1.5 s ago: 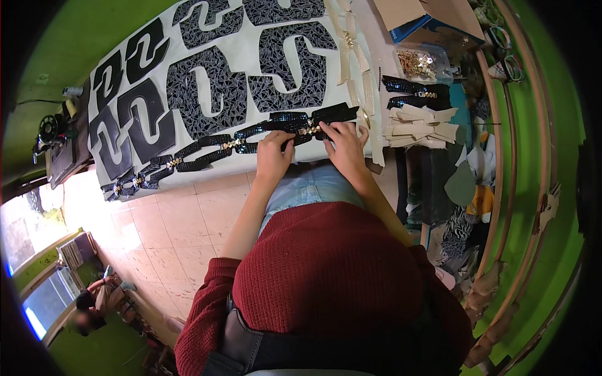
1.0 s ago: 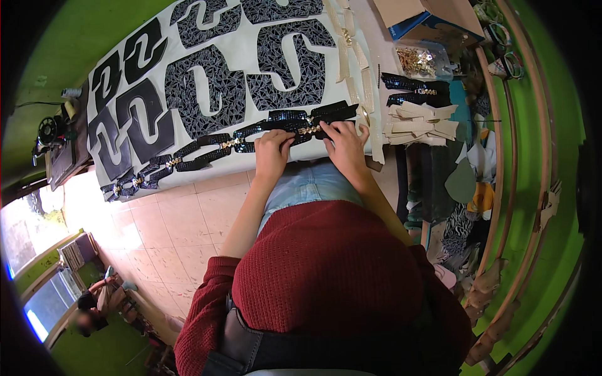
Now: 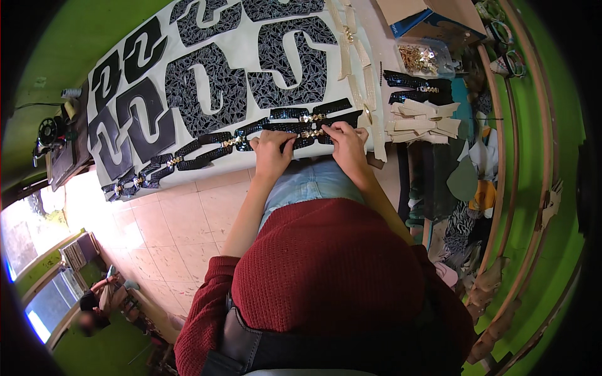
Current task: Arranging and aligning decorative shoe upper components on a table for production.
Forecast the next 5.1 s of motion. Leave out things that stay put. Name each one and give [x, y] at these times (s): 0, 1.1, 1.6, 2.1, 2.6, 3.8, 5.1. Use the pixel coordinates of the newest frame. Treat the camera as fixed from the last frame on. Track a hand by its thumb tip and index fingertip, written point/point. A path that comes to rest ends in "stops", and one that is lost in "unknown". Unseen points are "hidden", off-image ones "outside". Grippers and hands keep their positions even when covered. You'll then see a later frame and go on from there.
left hand: [292, 141]/[294, 137] [306, 142]/[303, 124] [305, 142]/[303, 123] [303, 143]/[300, 127] [308, 148]/[310, 121] [307, 140]/[309, 121] [405, 96]/[398, 90]
right hand: [335, 138]/[324, 127] [331, 134]/[330, 117] [331, 135]/[332, 117] [332, 135]/[333, 118] [319, 138]/[326, 117] [323, 127]/[328, 112] [426, 96]/[433, 92]

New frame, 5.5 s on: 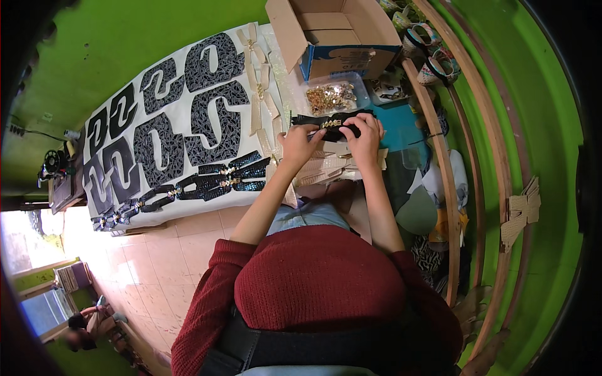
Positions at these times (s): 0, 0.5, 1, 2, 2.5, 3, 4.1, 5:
black glossy shoe strap with gold ornament: [330, 123] [303, 122] [243, 152] [183, 199] [183, 197] [181, 199] [192, 195] [188, 196]
left hand: [324, 132]/[316, 129] [298, 131]/[288, 126] [237, 159]/[232, 152] [182, 202]/[180, 197] [183, 203]/[184, 197] [180, 203]/[183, 196] [197, 205]/[193, 187] unknown
right hand: [341, 129]/[347, 125] [318, 128]/[322, 125] [268, 150]/[271, 147] [204, 195]/[209, 194] stops

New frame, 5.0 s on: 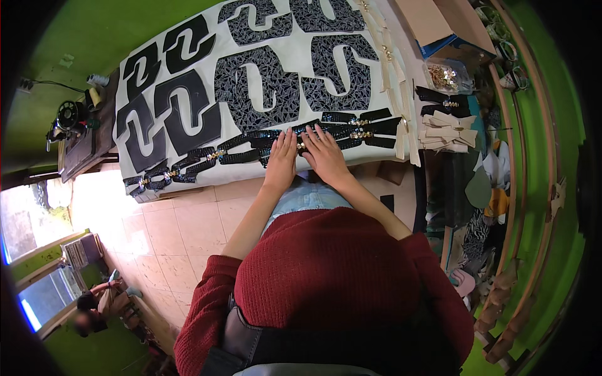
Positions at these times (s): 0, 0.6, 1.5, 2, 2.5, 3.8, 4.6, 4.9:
black glossy shoe strap with gold ornament: [301, 146] [297, 148] [292, 150] [293, 149] [293, 149] [292, 152] stops

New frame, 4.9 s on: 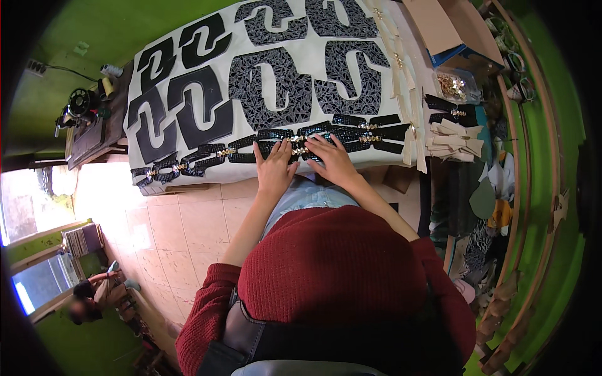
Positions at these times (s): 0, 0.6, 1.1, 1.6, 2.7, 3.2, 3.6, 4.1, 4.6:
black glossy shoe strap with gold ornament: [457, 113] [457, 113] [457, 113] [457, 113] [456, 110] [444, 107] [393, 133] [287, 169] [246, 161]
left hand: [296, 162]/[288, 143] [291, 162]/[282, 140] [325, 151]/[327, 126] [427, 131]/[428, 125] [447, 116]/[439, 105] [438, 111]/[426, 109] [389, 139]/[380, 132] [273, 173]/[271, 171] [233, 162]/[225, 161]
right hand: [309, 162]/[307, 145] [309, 161]/[308, 141] [354, 141]/[355, 128] [459, 131]/[463, 122] [465, 120]/[470, 118] [456, 117]/[458, 114] [401, 132]/[399, 131] [301, 166]/[304, 163] [263, 165]/[262, 161]

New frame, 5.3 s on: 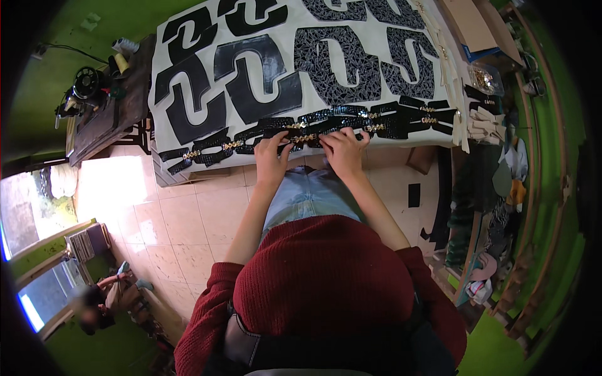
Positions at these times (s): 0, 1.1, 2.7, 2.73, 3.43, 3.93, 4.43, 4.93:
right hand: [324, 142]/[322, 138] [320, 143]/[317, 130] [312, 146]/[316, 122] [311, 146]/[316, 122] [314, 140]/[317, 122] [320, 135]/[319, 122] [341, 140]/[349, 114] [421, 137]/[429, 114]

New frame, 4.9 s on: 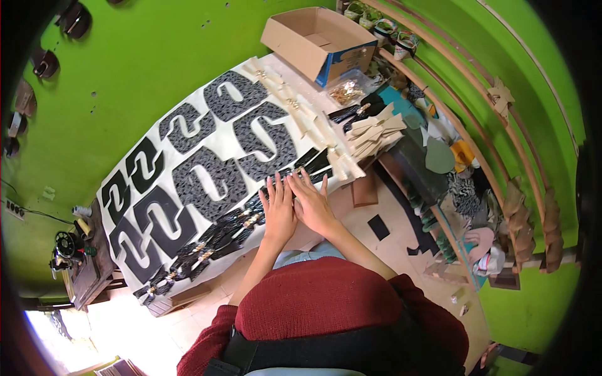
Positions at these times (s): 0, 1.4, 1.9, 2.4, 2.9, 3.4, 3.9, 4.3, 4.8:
black glossy shoe strap with gold ornament: [362, 110] [362, 110] [360, 105] [349, 110] [308, 155] [235, 222] [200, 266] [199, 274] [186, 276]
left hand: [291, 202]/[286, 177] [359, 134]/[348, 118] [362, 132]/[346, 115] [340, 117]/[337, 120] [306, 162]/[301, 165] [231, 223]/[229, 226] [198, 267]/[173, 269] [198, 275]/[171, 278] [184, 276]/[165, 270]
right hand: [298, 200]/[291, 176] [371, 113]/[372, 108] [371, 101]/[371, 98] [360, 114]/[362, 110] [317, 151]/[318, 151] [247, 219]/[254, 213] [215, 260]/[218, 255] [213, 267]/[216, 262] [200, 269]/[201, 266]

